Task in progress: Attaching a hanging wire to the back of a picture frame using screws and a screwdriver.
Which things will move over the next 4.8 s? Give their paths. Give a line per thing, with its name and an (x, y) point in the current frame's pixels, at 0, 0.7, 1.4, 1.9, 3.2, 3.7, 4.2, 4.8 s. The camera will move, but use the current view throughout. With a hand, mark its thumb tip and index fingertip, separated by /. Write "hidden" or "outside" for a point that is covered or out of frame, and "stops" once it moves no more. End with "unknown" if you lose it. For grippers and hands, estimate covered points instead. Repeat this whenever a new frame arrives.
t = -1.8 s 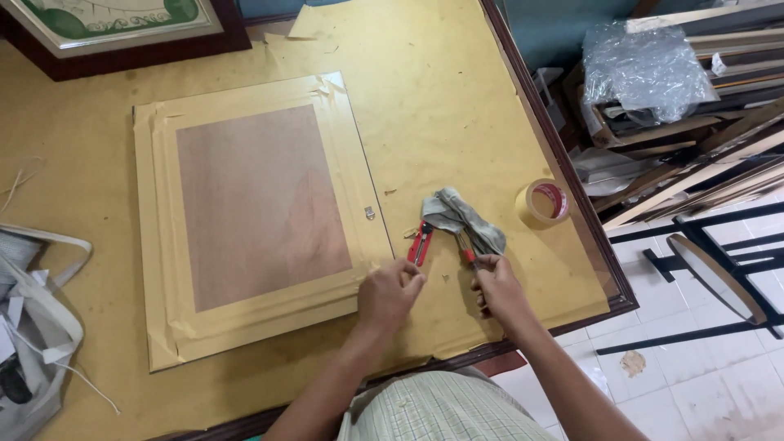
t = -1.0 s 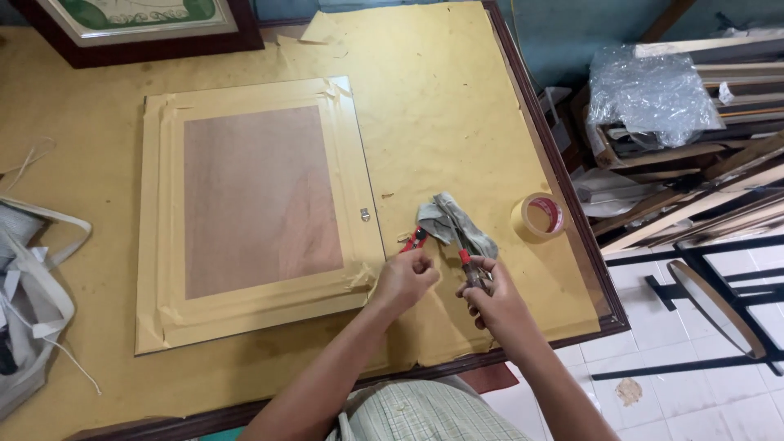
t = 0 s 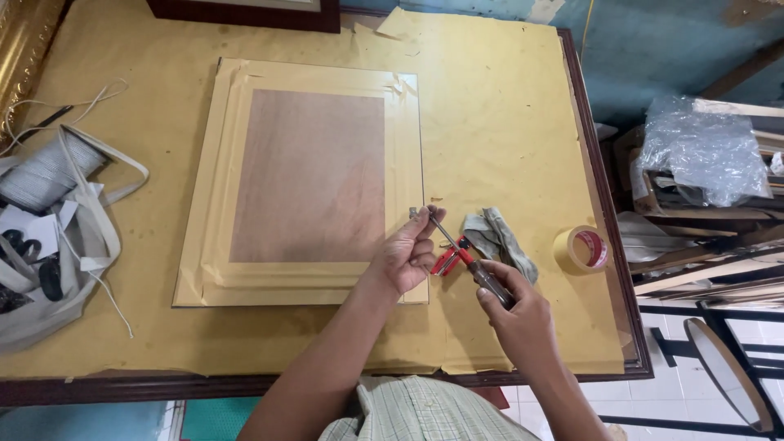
screwdriver with red collar: (472, 263) (468, 267) (473, 236) (453, 222) (437, 194) (439, 194) (441, 193) (444, 202)
small metal screw: (430, 213) (431, 217) (427, 216) (425, 215) (413, 210) stops
left hand: (427, 209)/(431, 211) (428, 216)/(427, 219) (424, 214)/(433, 215) (431, 218)/(431, 211) (436, 233)/(433, 243) (419, 246)/(418, 217) stops
right hand: (483, 293)/(479, 267) (483, 297)/(476, 280) (492, 253)/(488, 232) (467, 234)/(451, 223) (436, 167)/(464, 179) (446, 191)/(439, 194) (455, 191)/(438, 185) (464, 205)/(447, 197)

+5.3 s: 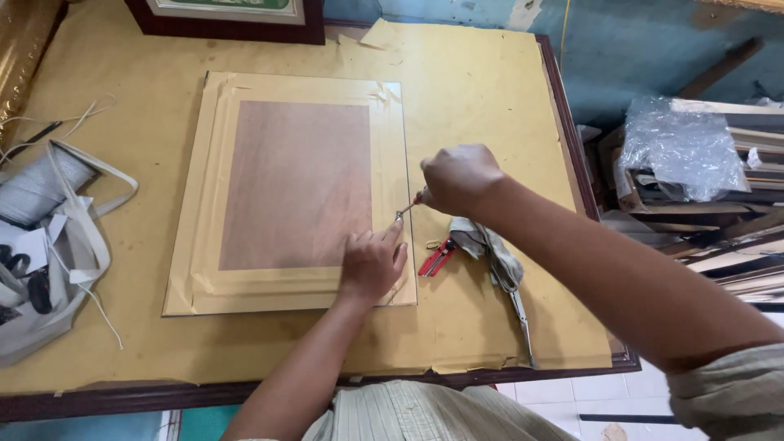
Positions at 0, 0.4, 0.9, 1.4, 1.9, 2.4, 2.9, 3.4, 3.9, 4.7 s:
right hand: (423, 200)/(436, 181) (424, 181)/(432, 191) (435, 192)/(439, 199) (456, 198)/(431, 200) (445, 205)/(419, 180) (440, 204)/(417, 176) (438, 200)/(410, 173) (433, 202)/(417, 165) (420, 192)/(436, 169) (425, 205)/(411, 202)

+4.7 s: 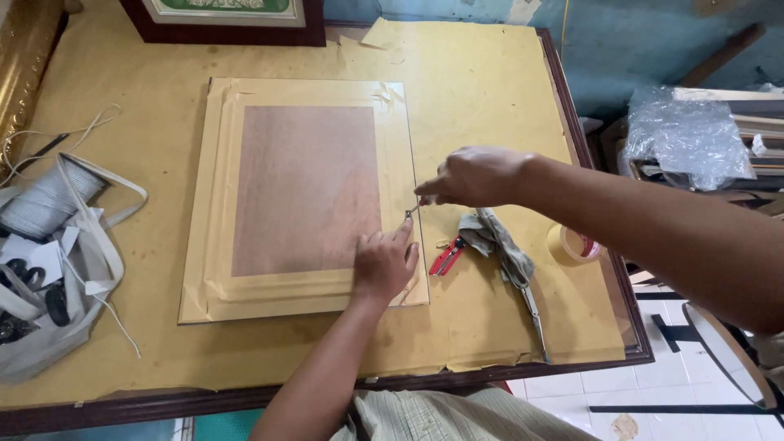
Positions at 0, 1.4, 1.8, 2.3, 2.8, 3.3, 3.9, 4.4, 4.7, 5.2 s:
right hand: (438, 202)/(422, 200) (428, 194)/(441, 176) (416, 201)/(416, 194) (436, 201)/(427, 211) (448, 189)/(441, 202) (437, 197)/(436, 187) (431, 193)/(434, 200) (433, 199)/(424, 202) (435, 198)/(445, 181) (424, 194)/(429, 200)

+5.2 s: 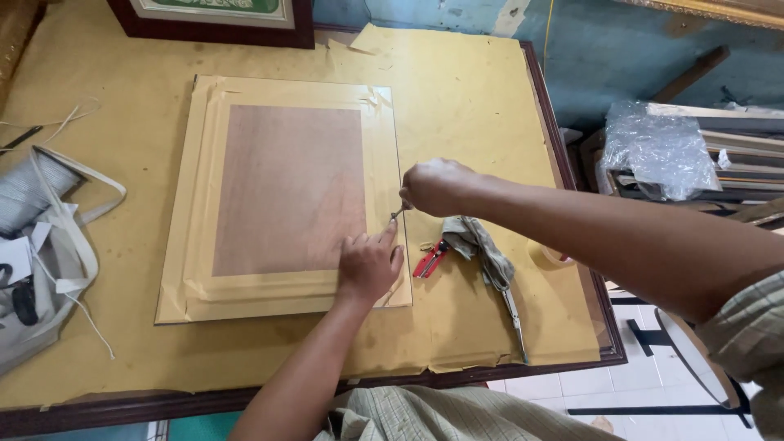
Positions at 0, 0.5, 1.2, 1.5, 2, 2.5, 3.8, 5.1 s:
right hand: (406, 196)/(411, 203) (408, 205)/(405, 206) (416, 206)/(422, 204) (437, 192)/(422, 202) (411, 202)/(423, 172) (412, 191)/(415, 203) (408, 199)/(411, 178) (420, 216)/(426, 188)

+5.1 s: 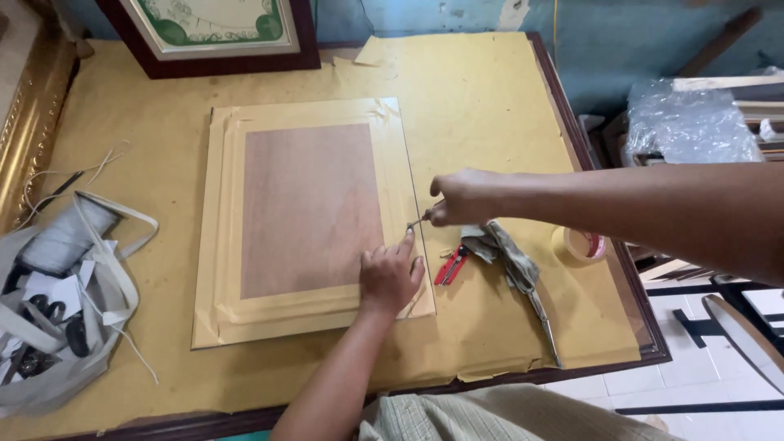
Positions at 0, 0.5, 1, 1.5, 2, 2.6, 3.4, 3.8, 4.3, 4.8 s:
right hand: (433, 221)/(437, 192) (429, 212)/(421, 210) (438, 216)/(434, 220) (443, 238)/(438, 193) (442, 211)/(439, 194) (434, 224)/(424, 210) (424, 215)/(419, 213) (456, 208)/(442, 213) (426, 204)/(424, 202) (440, 214)/(431, 219)

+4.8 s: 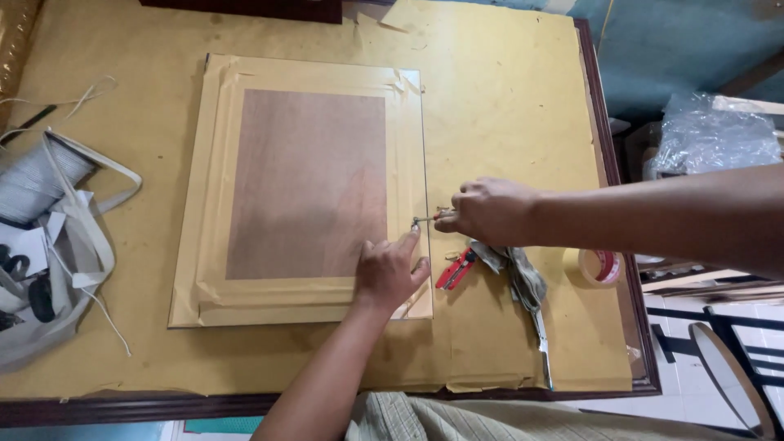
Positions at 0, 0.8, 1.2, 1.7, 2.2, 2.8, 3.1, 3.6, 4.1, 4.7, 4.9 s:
screwdriver with red collar: (441, 217) (437, 216) (439, 210) (464, 270) (410, 281) (375, 291) (370, 292) (283, 283) (247, 273) (406, 258) (363, 257)
left hand: (423, 262)/(417, 231) (421, 262)/(417, 232) (423, 259)/(417, 229) (356, 225)/(383, 227) (355, 245)/(394, 250) (365, 299)/(382, 280) (367, 311)/(393, 285) (301, 300)/(319, 288) (252, 286)/(279, 252) (154, 265)/(186, 250) (174, 282)/(203, 263)
right hand: (456, 221)/(445, 224) (448, 220)/(444, 225) (443, 202)/(441, 207) (437, 294)/(446, 267) (400, 287)/(400, 267) (379, 314)/(394, 305) (378, 316)/(392, 312) (285, 314)/(303, 310) (244, 293)/(264, 288) (382, 270)/(382, 278) (345, 270)/(354, 280)

